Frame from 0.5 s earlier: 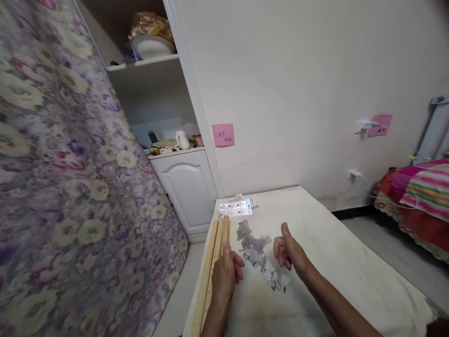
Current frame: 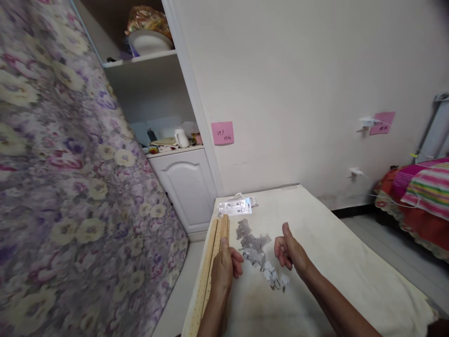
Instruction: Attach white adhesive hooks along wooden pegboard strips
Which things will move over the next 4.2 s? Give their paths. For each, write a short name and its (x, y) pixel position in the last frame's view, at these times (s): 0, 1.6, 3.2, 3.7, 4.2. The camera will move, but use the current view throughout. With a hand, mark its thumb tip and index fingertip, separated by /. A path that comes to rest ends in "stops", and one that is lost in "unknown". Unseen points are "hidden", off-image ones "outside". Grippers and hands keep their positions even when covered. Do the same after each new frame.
wooden pegboard strip: (224, 230) (262, 283) (315, 299) stops
right hand: (285, 225)/(278, 256) (296, 324)/(283, 306) (303, 274)/(298, 276) (305, 274)/(299, 274) (304, 275)/(293, 268)

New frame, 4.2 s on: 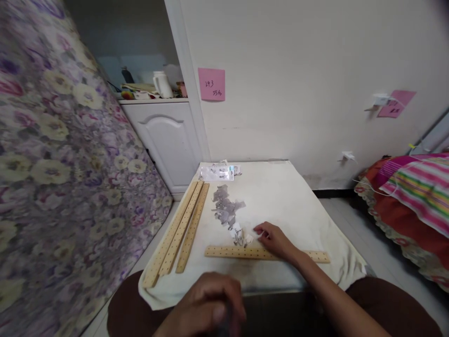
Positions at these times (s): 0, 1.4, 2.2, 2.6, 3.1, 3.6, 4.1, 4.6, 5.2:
white adhesive hook: (249, 238) (251, 240) (222, 265) (211, 259) (210, 255) stops
left hand: (228, 294)/(233, 306) (225, 268)/(227, 269) (228, 277)/(226, 262) (209, 271)/(210, 257) (207, 271)/(208, 255) (207, 268)/(208, 259) (207, 268)/(209, 258) stops
right hand: (263, 239)/(255, 233) (256, 240)/(255, 241) (228, 259)/(222, 258) (217, 252)/(211, 253) (216, 247)/(211, 249) (217, 251)/(211, 248) stops

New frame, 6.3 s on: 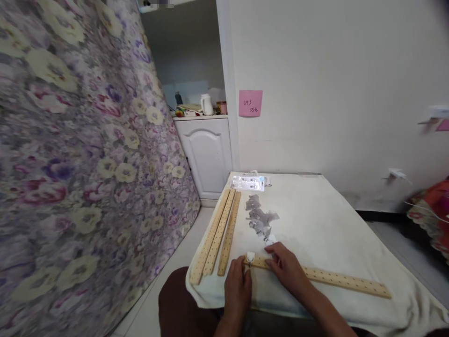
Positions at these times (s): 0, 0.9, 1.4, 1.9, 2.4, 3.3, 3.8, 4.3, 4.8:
white adhesive hook: (250, 256) (246, 245) stops
white adhesive hook: hidden hidden hidden (276, 246) (281, 245) (262, 270) (265, 279) (259, 253) (257, 252)
left hand: (246, 271)/(246, 258) (244, 269)/(243, 258) (245, 269)/(245, 259) (246, 270)/(246, 260) (253, 271)/(254, 264) (261, 266)/(260, 274) (265, 267)/(261, 269) (252, 271)/(256, 267) (251, 281)/(257, 264)
right hand: (271, 260)/(267, 252) (302, 274)/(300, 270) (296, 270)/(294, 264) (283, 250)/(284, 251) (284, 247)/(286, 251) (268, 263)/(268, 266) (264, 273)/(267, 272) (263, 249)/(261, 249) (262, 246)/(260, 248)

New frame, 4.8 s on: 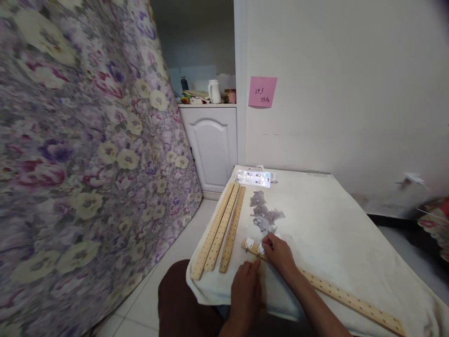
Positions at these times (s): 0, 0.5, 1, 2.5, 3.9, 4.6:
left hand: (254, 279)/(260, 263) (254, 279)/(260, 259) (254, 278)/(260, 258) (261, 276)/(264, 259) (264, 262)/(267, 257) (265, 262)/(268, 258)

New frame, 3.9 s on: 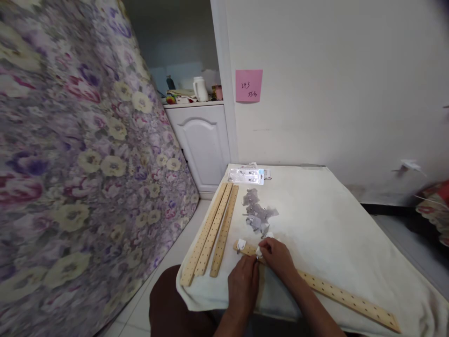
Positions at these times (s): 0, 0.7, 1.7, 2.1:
left hand: (256, 264)/(259, 258) (257, 265)/(260, 260) (254, 265)/(255, 257) (253, 266)/(255, 267)
right hand: (264, 248)/(260, 248) (262, 251)/(260, 249) (281, 252)/(277, 248) (305, 282)/(299, 275)

